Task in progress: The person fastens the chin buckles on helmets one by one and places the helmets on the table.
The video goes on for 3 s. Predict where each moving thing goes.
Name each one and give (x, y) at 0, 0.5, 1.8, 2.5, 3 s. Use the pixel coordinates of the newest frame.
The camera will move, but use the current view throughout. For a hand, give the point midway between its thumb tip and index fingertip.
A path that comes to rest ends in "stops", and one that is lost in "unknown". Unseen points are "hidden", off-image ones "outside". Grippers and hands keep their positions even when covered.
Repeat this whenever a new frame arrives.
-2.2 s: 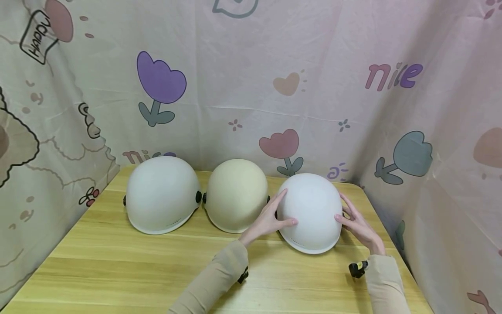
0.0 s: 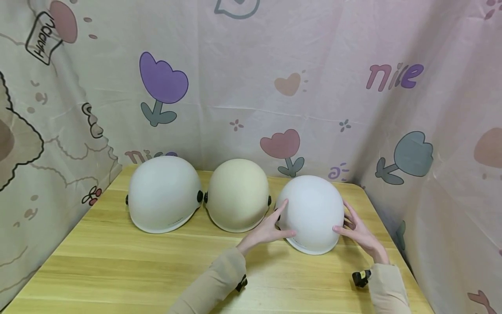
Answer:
white helmet: (311, 215) (311, 210) (310, 203) stops
right hand: (337, 215) (338, 212) (335, 205) (336, 205) (338, 202)

